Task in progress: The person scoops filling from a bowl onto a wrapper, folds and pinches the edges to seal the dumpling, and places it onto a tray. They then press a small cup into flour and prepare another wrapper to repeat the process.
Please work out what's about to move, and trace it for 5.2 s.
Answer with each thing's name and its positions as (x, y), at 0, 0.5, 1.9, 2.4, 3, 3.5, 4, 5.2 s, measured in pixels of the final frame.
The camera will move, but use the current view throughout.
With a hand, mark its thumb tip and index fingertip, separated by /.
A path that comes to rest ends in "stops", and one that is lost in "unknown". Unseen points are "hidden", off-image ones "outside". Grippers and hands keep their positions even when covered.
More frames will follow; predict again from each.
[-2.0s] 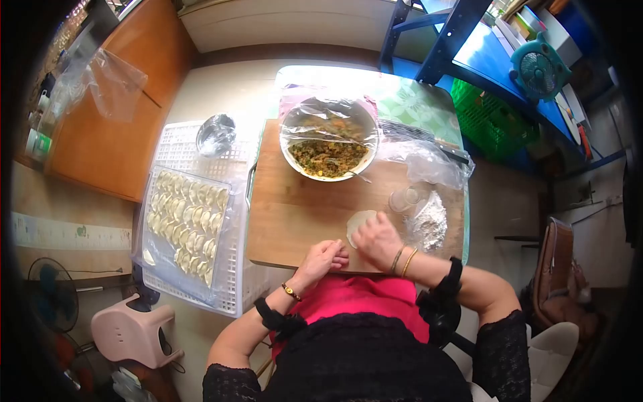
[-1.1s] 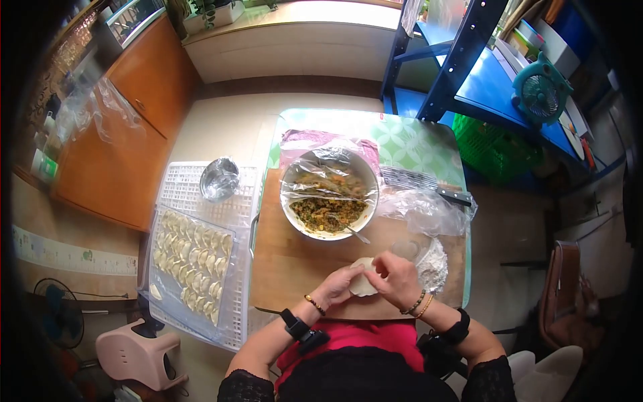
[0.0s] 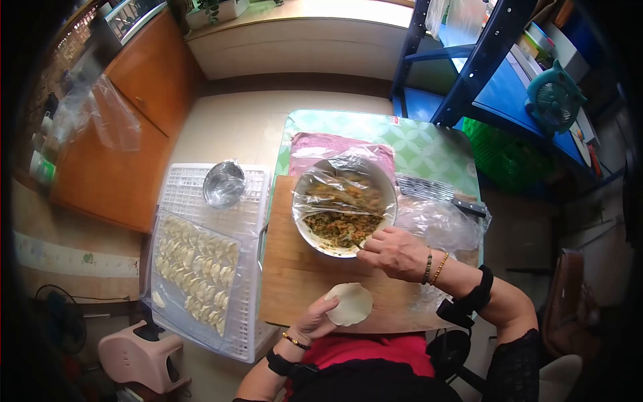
round dumpling wrapper: (350, 304) (338, 295) (301, 277) (299, 277) (297, 270) (298, 261) (318, 257) (301, 267)
metal spoon: (359, 246) (367, 240) (350, 246) (360, 240) (355, 234) (366, 233) (344, 259) (364, 250)
left hand: (338, 297)/(355, 286) (329, 289)/(346, 275) (290, 270)/(306, 255) (288, 270)/(303, 255) (283, 265)/(297, 249) (285, 253)/(299, 239) (294, 242)/(321, 231) (270, 249)/(304, 242)
right hand: (374, 261)/(370, 258) (378, 249)/(376, 243) (372, 267)/(358, 260) (366, 245)/(363, 243) (372, 230)/(363, 230) (392, 230)/(381, 231) (370, 276)/(363, 265) (380, 262)/(377, 257)

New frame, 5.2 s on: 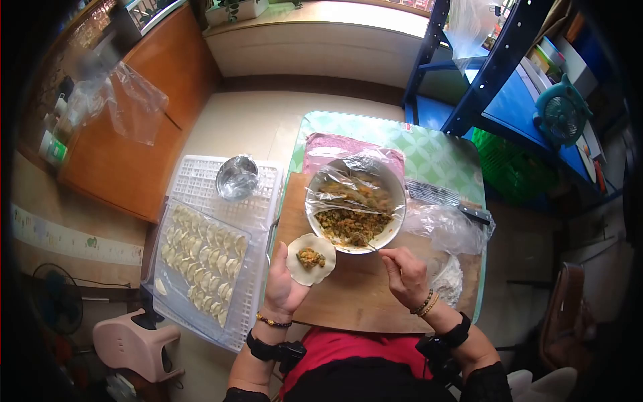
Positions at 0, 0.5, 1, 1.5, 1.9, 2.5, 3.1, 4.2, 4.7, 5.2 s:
round dumpling wrapper: (310, 259) (308, 261) (307, 265) (309, 267) (309, 266) (316, 258) (328, 249) (334, 251) (319, 250) (323, 246)
metal spoon: (372, 247) (374, 241) (364, 237) (363, 245) (378, 239) (383, 235) (365, 247) (367, 252) (373, 246) (374, 254)
left hand: (282, 240)/(315, 236) (280, 244)/(311, 239) (278, 247)/(310, 242) (281, 250)/(314, 246) (281, 248)/(313, 244) (288, 240)/(320, 235) (299, 228)/(334, 223) (304, 229)/(342, 226) (289, 231)/(325, 228) (293, 226)/(328, 221)
right hand: (386, 259)/(384, 253) (385, 251)/(383, 247) (374, 246)/(373, 242) (381, 251)/(377, 246) (394, 234)/(385, 235) (410, 235)/(398, 233) (394, 263)/(385, 258) (391, 269)/(386, 263) (392, 262)/(389, 255) (396, 278)/(395, 270)

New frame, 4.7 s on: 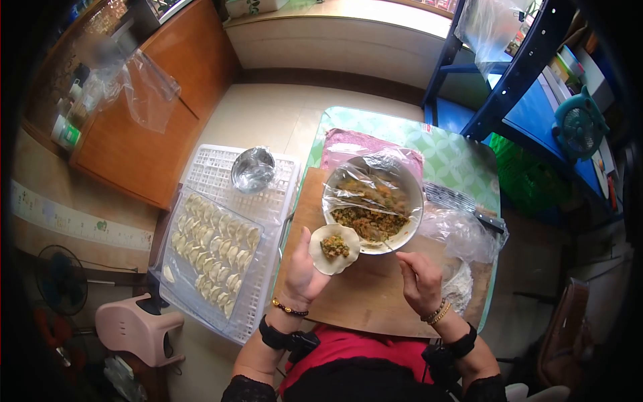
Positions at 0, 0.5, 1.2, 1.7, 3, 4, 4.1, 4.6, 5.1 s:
round dumpling wrapper: (334, 248) (338, 244) (351, 249) (352, 252) (348, 258) (345, 261) (344, 262) (348, 288) (370, 325)
metal spoon: (389, 247) (391, 256) (377, 259) (380, 259) (377, 272) (382, 277) (389, 260) (393, 249) (398, 251)
left hand: (305, 227)/(341, 226) (309, 222)/(345, 219) (322, 225)/(358, 224) (323, 228)/(361, 229) (318, 233)/(357, 234) (316, 237)/(354, 238) (316, 238)/(353, 240) (326, 261)/(360, 265) (353, 300)/(385, 304)
right hand: (407, 265)/(404, 258) (410, 282)/(410, 274) (395, 283)/(392, 274) (397, 284)/(394, 276) (398, 300)/(395, 292) (404, 303)/(401, 295) (407, 287)/(405, 280) (400, 274)/(408, 253) (394, 323)/(396, 322)

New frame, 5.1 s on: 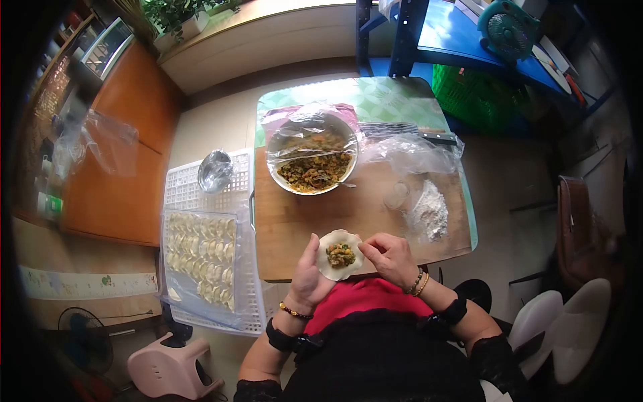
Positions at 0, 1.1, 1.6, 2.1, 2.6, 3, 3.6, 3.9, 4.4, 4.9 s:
round dumpling wrapper: (340, 255) (363, 278) (365, 280) (366, 282) (366, 282) (366, 286) stops
left hand: (312, 234)/(346, 231) (346, 252)/(374, 257) (346, 255)/(374, 261) (348, 258)/(376, 263) (351, 258)/(376, 264) (356, 259)/(380, 269) stops
right hand: (362, 247)/(366, 248) (377, 264)/(382, 260) (380, 268)/(381, 267) (379, 266)/(380, 265) (377, 269)/(377, 268) (372, 274)/(373, 270) (372, 272)/(375, 273) (378, 270)/(379, 270) (375, 272)/(375, 268) (370, 278)/(369, 273)

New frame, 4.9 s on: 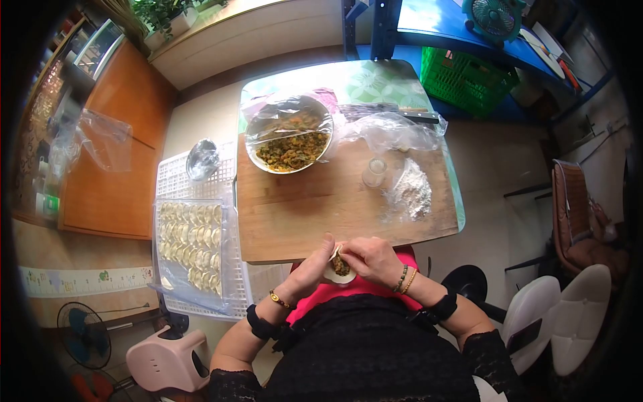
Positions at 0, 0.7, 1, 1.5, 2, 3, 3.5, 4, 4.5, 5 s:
round dumpling wrapper: (341, 266) (339, 264) (343, 267) (346, 271) (336, 250) (333, 258) (332, 249) stops
left hand: (327, 234)/(355, 248) (319, 229)/(354, 246) (327, 234)/(359, 252) (328, 237)/(359, 257) (309, 225)/(343, 232) (309, 229)/(345, 239) (310, 225)/(345, 233) (344, 261)/(348, 239) (337, 254)/(341, 235) (339, 254)/(345, 232)
right hand: (344, 255)/(345, 250) (343, 250)/(349, 249) (345, 252)/(352, 253) (343, 254)/(347, 251) (350, 243)/(354, 243) (346, 245)/(343, 236) (339, 262)/(339, 255) (345, 255)/(348, 243) (350, 252)/(352, 234) (349, 254)/(352, 232)

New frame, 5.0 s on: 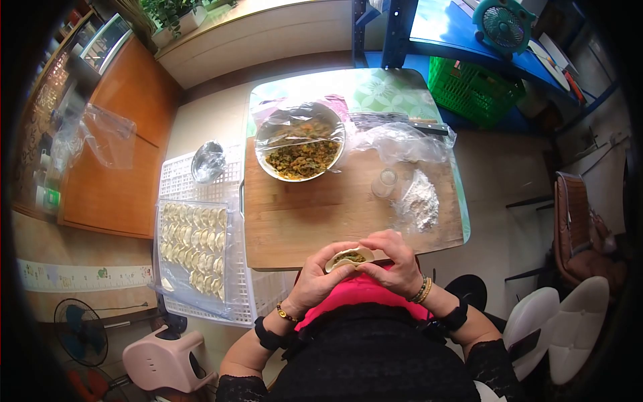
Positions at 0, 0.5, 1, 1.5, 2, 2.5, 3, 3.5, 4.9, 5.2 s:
left hand: (351, 266)/(357, 244) (332, 247)/(361, 249) (338, 250)/(360, 251) (356, 268)/(361, 252) (357, 265)/(363, 251) (357, 271)/(361, 251) (361, 275)/(363, 249) (361, 276)/(363, 241) (353, 279)/(363, 269) (348, 282)/(364, 269)
right hand: (361, 266)/(365, 245) (360, 269)/(364, 262) (362, 265)/(366, 258) (361, 262)/(367, 253) (363, 264)/(368, 256) (364, 264)/(367, 255) (362, 269)/(366, 262) (361, 270)/(362, 262) (343, 274)/(345, 263) (341, 272)/(344, 265)

